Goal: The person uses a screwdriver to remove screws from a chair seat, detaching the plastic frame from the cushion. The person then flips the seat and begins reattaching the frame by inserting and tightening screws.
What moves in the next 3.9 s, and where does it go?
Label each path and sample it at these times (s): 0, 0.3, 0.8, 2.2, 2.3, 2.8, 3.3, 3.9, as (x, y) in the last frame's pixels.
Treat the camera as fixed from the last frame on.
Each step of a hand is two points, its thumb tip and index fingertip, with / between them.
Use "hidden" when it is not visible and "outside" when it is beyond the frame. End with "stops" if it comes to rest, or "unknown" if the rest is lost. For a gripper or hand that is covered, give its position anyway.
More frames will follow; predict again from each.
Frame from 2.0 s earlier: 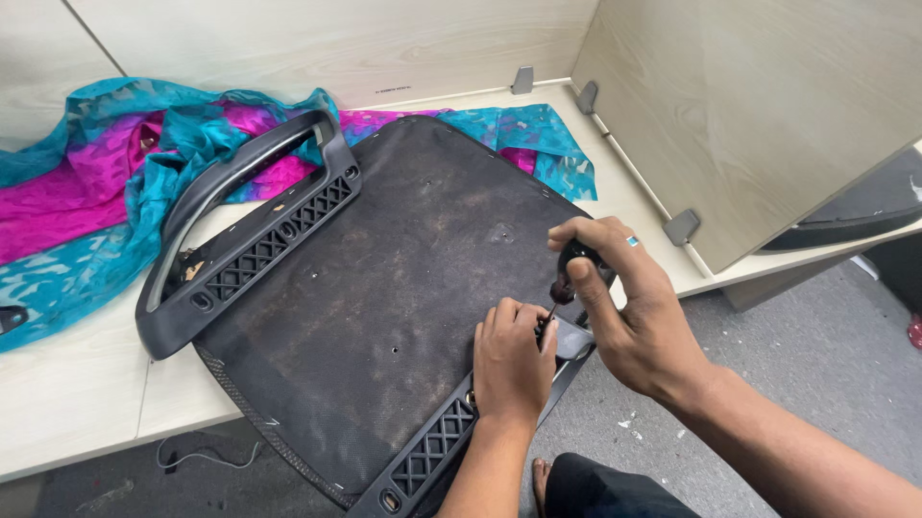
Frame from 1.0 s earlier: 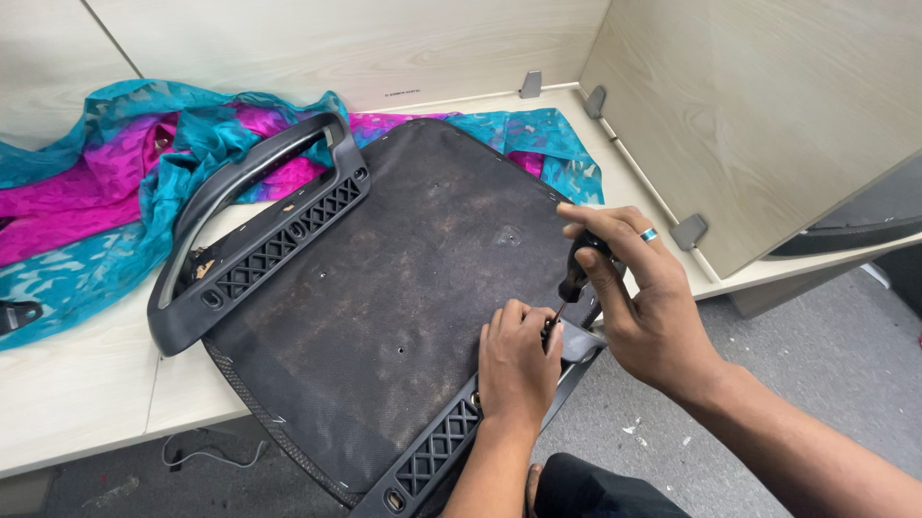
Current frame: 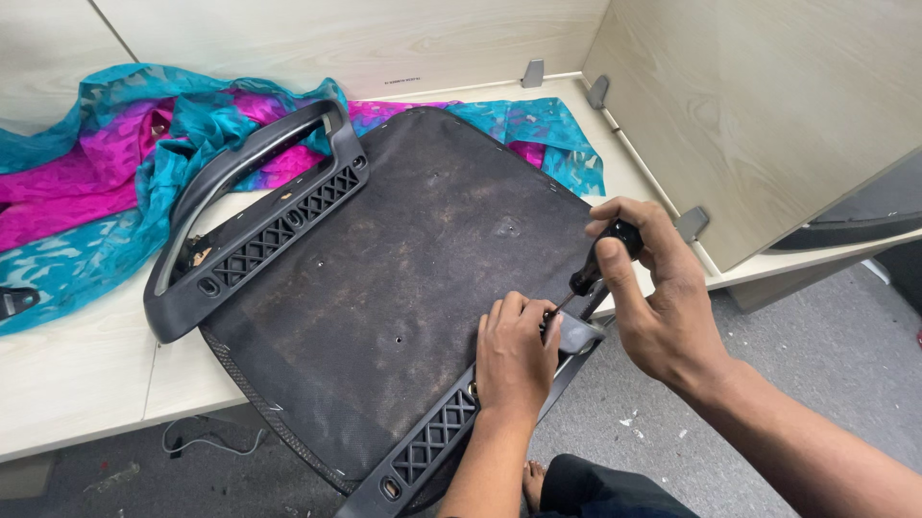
black-handled screwdriver: (591, 272) (588, 277) (601, 270) (605, 274) (606, 278) (608, 279) (604, 279) (602, 268)
right hand: (600, 243)/(594, 212) (597, 262)/(598, 204) (623, 232)/(610, 206) (594, 244)/(624, 214) (614, 231)/(673, 265) (603, 234)/(648, 227) (605, 237)/(645, 245) (593, 240)/(613, 195)

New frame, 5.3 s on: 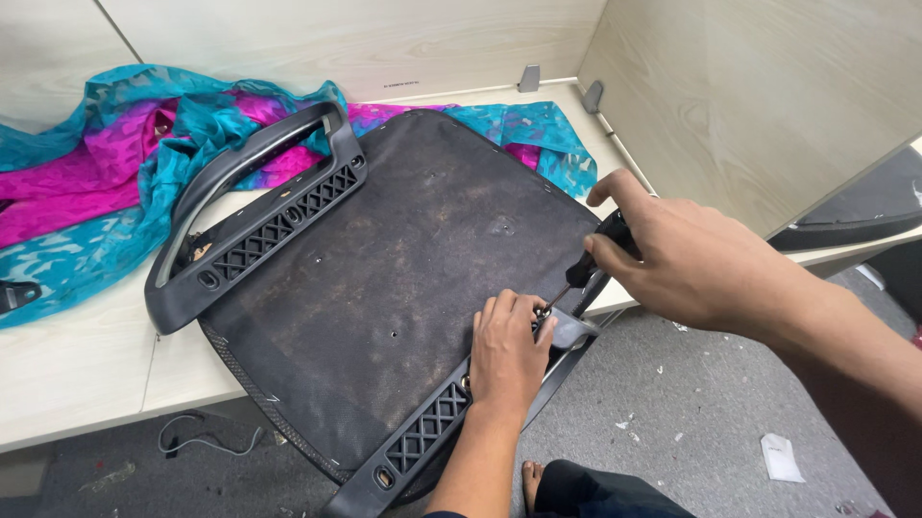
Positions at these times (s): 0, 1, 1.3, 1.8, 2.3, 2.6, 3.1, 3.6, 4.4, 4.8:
right hand: (581, 242)/(598, 198) (601, 236)/(655, 269) (583, 246)/(597, 202) (579, 253)/(600, 201) (606, 245)/(652, 244) (585, 250)/(612, 205) (593, 250)/(621, 219) (589, 240)/(640, 205) (596, 247)/(619, 204) (585, 257)/(611, 205)

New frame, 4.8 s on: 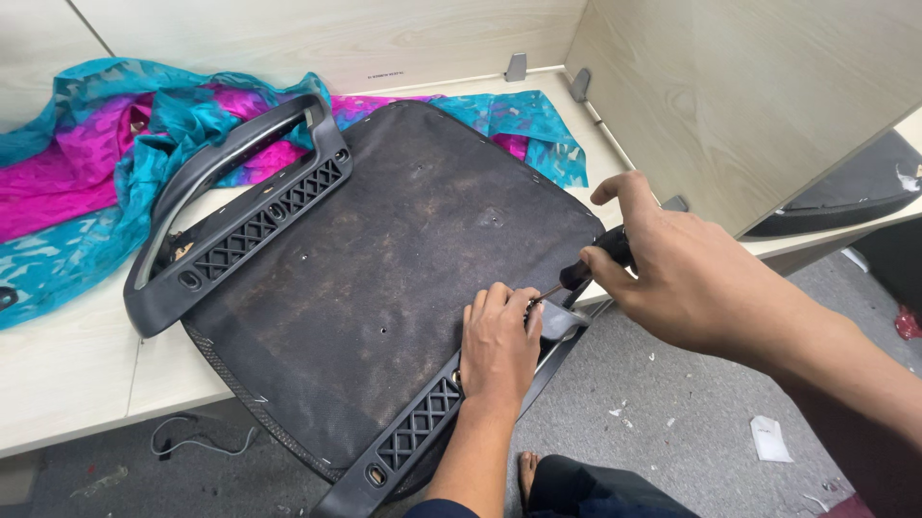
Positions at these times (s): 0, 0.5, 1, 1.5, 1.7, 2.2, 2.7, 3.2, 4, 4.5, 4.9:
right hand: (576, 251)/(602, 198) (577, 241)/(599, 181) (578, 246)/(604, 169) (578, 246)/(605, 198) (571, 230)/(615, 254) (589, 227)/(630, 238) (589, 212)/(632, 239) (605, 220)/(645, 238) (579, 241)/(619, 215) (581, 235)/(609, 200) (599, 238)/(618, 189)

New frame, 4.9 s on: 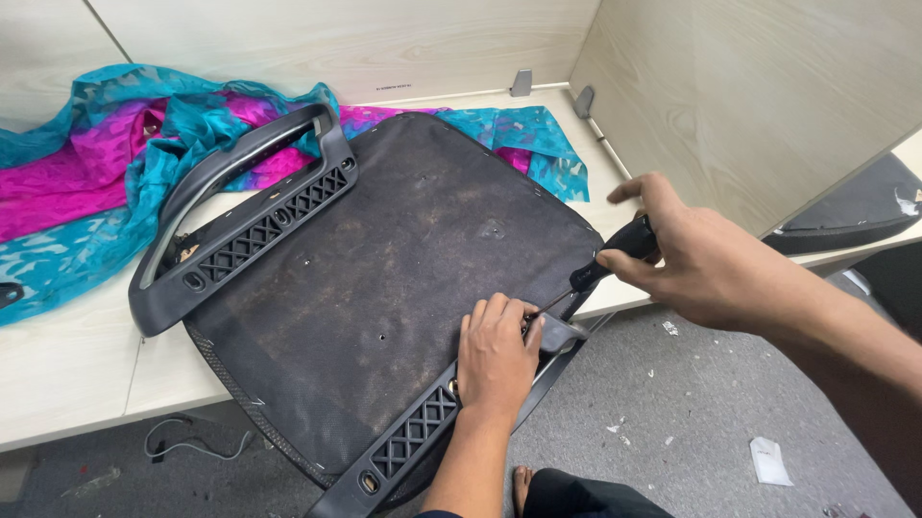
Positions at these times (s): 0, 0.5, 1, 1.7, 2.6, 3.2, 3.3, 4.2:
black-handled screwdriver: (592, 272) (599, 285) (587, 288) (580, 289) (588, 282) (590, 303) (592, 298) (580, 298)
right hand: (599, 252)/(618, 204) (613, 259)/(634, 262) (588, 290)/(607, 279) (574, 286)/(597, 275) (597, 291)/(598, 281) (588, 304)/(632, 308) (585, 302)/(631, 295) (563, 282)/(604, 293)

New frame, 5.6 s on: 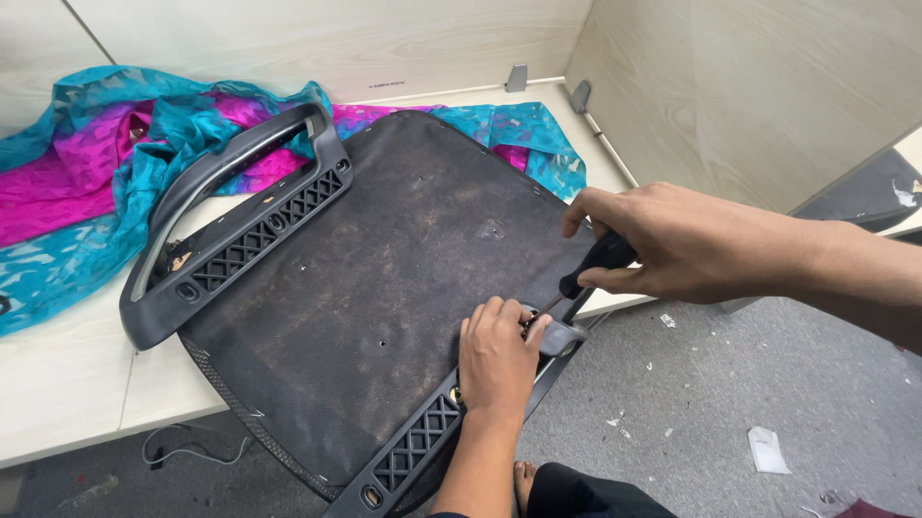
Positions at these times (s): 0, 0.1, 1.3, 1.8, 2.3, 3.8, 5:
right hand: (569, 291)/(563, 233) (573, 293)/(566, 234) (591, 282)/(608, 257) (593, 266)/(626, 265) (594, 280)/(608, 258) (562, 260)/(564, 209) (544, 257)/(548, 212)

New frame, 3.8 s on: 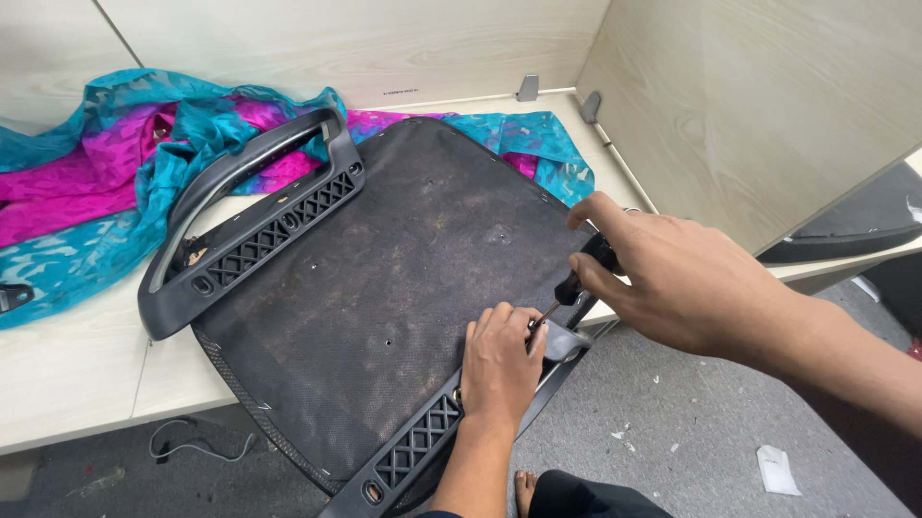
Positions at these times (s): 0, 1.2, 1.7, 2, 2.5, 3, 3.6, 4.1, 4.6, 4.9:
right hand: (566, 262)/(570, 214) (549, 259)/(554, 216) (564, 260)/(584, 244) (543, 255)/(550, 205) (551, 250)/(554, 211) (570, 262)/(592, 252) (549, 255)/(561, 215) (558, 254)/(565, 210) (564, 260)/(573, 229) (548, 262)/(553, 213)

